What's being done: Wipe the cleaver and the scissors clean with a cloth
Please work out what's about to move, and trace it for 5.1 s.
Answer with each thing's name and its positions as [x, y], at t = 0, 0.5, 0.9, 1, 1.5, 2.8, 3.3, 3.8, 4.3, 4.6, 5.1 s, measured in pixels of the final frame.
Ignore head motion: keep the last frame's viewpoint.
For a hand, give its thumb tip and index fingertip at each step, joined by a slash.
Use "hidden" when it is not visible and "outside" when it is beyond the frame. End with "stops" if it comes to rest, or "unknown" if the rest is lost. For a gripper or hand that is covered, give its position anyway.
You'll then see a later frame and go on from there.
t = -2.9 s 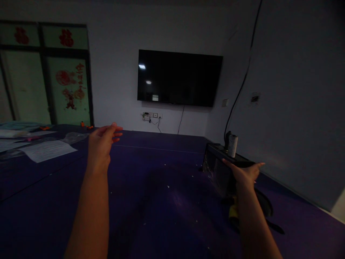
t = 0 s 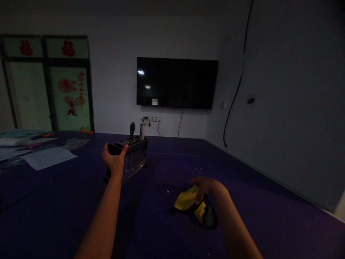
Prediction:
black knife holder: [140, 164] [128, 162] [127, 162] [126, 162] [123, 166] stops
steel cleaver: [154, 137] [138, 135] [136, 135] [135, 136] [129, 134] [140, 128] [148, 114] [183, 195] [182, 188] [178, 188] [167, 187]
yellow and grey cloth: [195, 205] [197, 204] [195, 181] [192, 178] [173, 208] [179, 222] [182, 222] [177, 214] [168, 212] [159, 206] [176, 208]
right hand: [200, 202]/[188, 185] [202, 201]/[199, 195] [190, 167]/[190, 171] [189, 162]/[188, 166] [177, 164]/[170, 166] [181, 200]/[177, 204] [186, 194]/[180, 200] [189, 194]/[182, 199] [186, 190]/[183, 194] [181, 191]/[182, 198] [174, 194]/[177, 195]

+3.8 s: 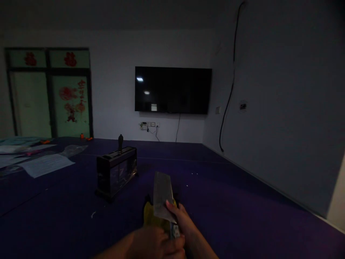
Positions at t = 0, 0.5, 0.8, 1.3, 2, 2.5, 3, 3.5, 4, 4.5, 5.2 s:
steel cleaver: [164, 200] [164, 194] [161, 193] [150, 193] [148, 191] [144, 192] [147, 191] [147, 191] [151, 191] stops
yellow and grey cloth: [154, 218] [148, 217] [143, 211] [159, 213] [180, 215] [172, 223] [173, 223] [173, 220] [174, 219] [175, 219] [169, 225]
left hand: outside/[182, 255] [167, 239]/[170, 225] [154, 222]/[155, 223] [153, 231]/[157, 229] [153, 220]/[155, 224] [153, 220]/[155, 223] [155, 223]/[155, 228] [156, 217]/[154, 231] [158, 220]/[156, 228] [158, 220]/[158, 221] [157, 223]/[157, 223]
right hand: [168, 199]/[165, 204] [167, 195]/[166, 199] [163, 196]/[165, 203] [157, 199]/[161, 201] [194, 186]/[194, 197] [162, 217]/[152, 202] [161, 217]/[152, 203] [160, 220]/[146, 209] [161, 213]/[148, 209] [161, 213]/[154, 198] [159, 210]/[153, 203]

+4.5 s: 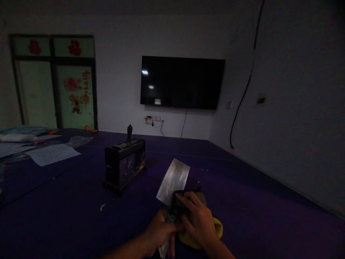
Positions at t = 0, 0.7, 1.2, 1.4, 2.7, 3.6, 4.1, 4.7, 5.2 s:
steel cleaver: [172, 186] [172, 189] [171, 189] [170, 188] [176, 192] [176, 191] [175, 191] [177, 192] [179, 196]
yellow and grey cloth: [206, 224] [198, 231] [199, 233] [200, 235] [201, 238] [201, 237] [200, 237] [200, 237] [202, 231]
left hand: [185, 224]/[182, 224] [183, 227]/[181, 227] [182, 226]/[181, 229] [182, 224]/[180, 230] [183, 233]/[180, 229] [184, 231]/[181, 228] [184, 230]/[183, 229] [184, 233]/[181, 228] [187, 238]/[181, 234]
right hand: [186, 215]/[176, 196] [182, 211]/[173, 202] [176, 216]/[173, 204] [178, 213]/[172, 203] [189, 213]/[176, 199] [188, 218]/[173, 204] [187, 221]/[171, 206] [189, 216]/[175, 202] [195, 207]/[184, 192]

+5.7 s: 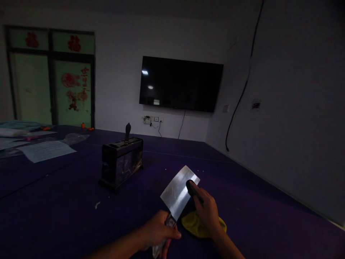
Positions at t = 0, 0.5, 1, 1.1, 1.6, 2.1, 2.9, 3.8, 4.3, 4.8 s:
right hand: [196, 197]/[189, 184] [195, 198]/[189, 184] [194, 199]/[189, 184] [195, 199]/[188, 184] [198, 192]/[196, 180] [196, 196]/[193, 181] [193, 200]/[188, 184] [199, 194]/[198, 181] [200, 193]/[199, 180] [193, 201]/[186, 187]

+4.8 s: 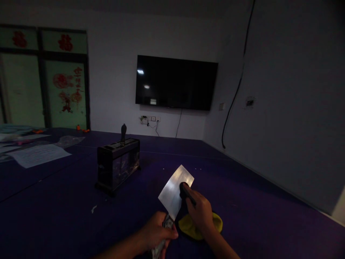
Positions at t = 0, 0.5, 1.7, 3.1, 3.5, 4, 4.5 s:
steel cleaver: [174, 194] [173, 190] [175, 189] [177, 190] [180, 189] [180, 187] [180, 190]
left hand: [178, 238]/[175, 233] [178, 237]/[175, 232] [179, 237]/[173, 238] [175, 242]/[172, 240] [175, 242]/[174, 242] [176, 241]/[175, 239] [175, 241]/[174, 242]
right hand: [189, 199]/[183, 186] [177, 202]/[175, 192] [175, 210]/[166, 206] [178, 204]/[169, 197] [174, 207]/[163, 199] [180, 201]/[169, 193] [174, 209]/[161, 202]

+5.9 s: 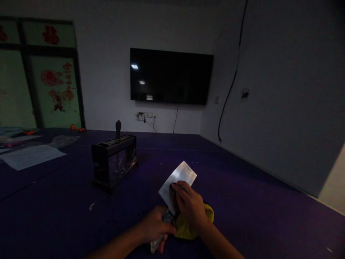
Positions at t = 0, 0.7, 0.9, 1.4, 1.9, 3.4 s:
steel cleaver: [174, 184] [172, 189] [170, 188] [174, 192] [175, 191] [175, 187]
yellow and grey cloth: [191, 223] [191, 216] [190, 218] [196, 213] [197, 213] [199, 213]
right hand: [179, 193]/[171, 186] [185, 187]/[179, 180] [181, 191]/[173, 183] [193, 182]/[188, 175] [193, 181]/[189, 175] [198, 182]/[194, 173]

